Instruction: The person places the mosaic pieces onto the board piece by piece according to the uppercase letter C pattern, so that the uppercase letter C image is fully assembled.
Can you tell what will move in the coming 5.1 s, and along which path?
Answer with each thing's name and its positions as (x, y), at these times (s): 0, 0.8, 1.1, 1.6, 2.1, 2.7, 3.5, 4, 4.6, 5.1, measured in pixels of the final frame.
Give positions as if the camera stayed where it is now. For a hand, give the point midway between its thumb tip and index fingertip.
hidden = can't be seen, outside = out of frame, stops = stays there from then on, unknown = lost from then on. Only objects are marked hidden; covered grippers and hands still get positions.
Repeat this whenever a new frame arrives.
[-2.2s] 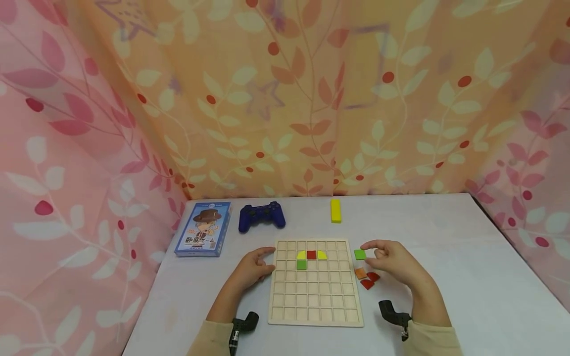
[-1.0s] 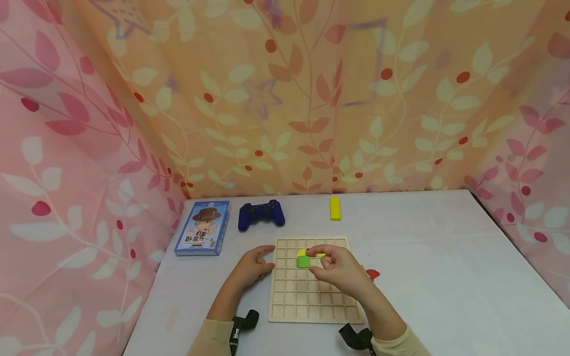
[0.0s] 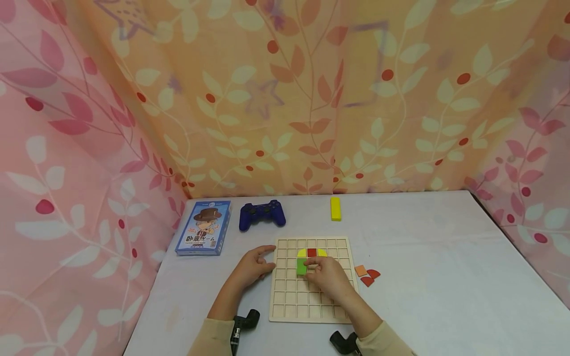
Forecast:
red quarter-circle tile: (367, 281) (367, 281) (367, 281) (367, 281) (367, 281) (365, 279) (362, 264) (357, 258) stops
orange square tile: (361, 270) (361, 270) (361, 270) (361, 270) (361, 270) (361, 270) (357, 259) hidden hidden hidden
right hand: (303, 273) (303, 276) (304, 270) (315, 261) (346, 254) (370, 283) (368, 268) (363, 259) stops

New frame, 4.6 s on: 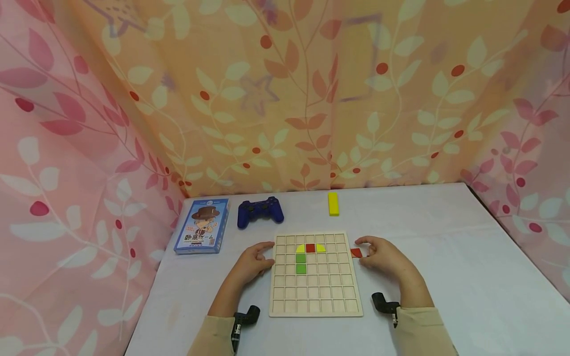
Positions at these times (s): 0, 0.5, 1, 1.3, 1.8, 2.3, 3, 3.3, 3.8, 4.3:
red quarter-circle tile: (356, 253) (356, 252) (356, 242) (352, 239) (333, 246) (313, 260) (300, 277) stops
right hand: (359, 254) (358, 255) (358, 245) (355, 242) (335, 250) (314, 266) (300, 283) stops

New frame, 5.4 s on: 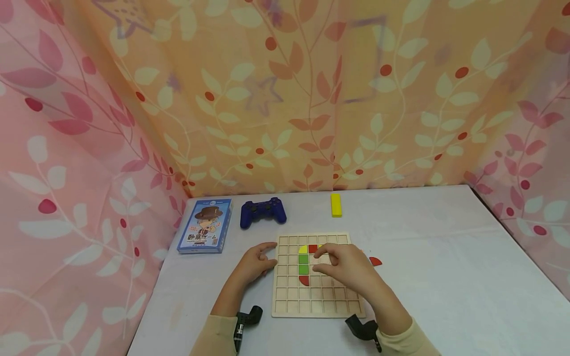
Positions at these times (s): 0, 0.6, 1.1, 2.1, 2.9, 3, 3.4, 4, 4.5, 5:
orange square tile: (358, 254) (358, 254) (358, 254) (358, 254) (358, 254) (358, 254) (359, 253) (361, 241) (360, 236) (348, 241)
right hand: (313, 267) (336, 251) (354, 241) (367, 243) (360, 257) (360, 257) (360, 255) (364, 244) (363, 240) (351, 246)

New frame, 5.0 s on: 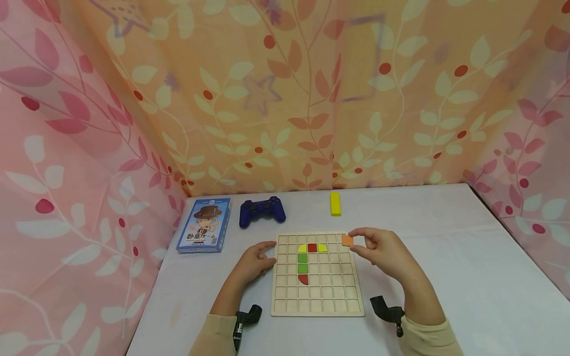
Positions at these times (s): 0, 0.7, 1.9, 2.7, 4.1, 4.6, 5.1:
orange square tile: (347, 240) (317, 267) (314, 279) stops
right hand: (350, 245) (319, 271) (316, 284) (316, 275) (377, 245) (381, 260) (368, 263)

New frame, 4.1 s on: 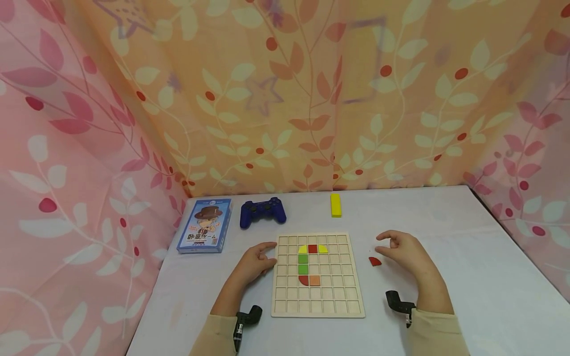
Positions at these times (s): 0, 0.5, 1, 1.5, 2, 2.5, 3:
red quarter-circle tile: (375, 261) (372, 262) (369, 260) (365, 258) (360, 250) (341, 259) hidden
right hand: (377, 246) (381, 262) (369, 264) (363, 263) (357, 254) (338, 265) unknown

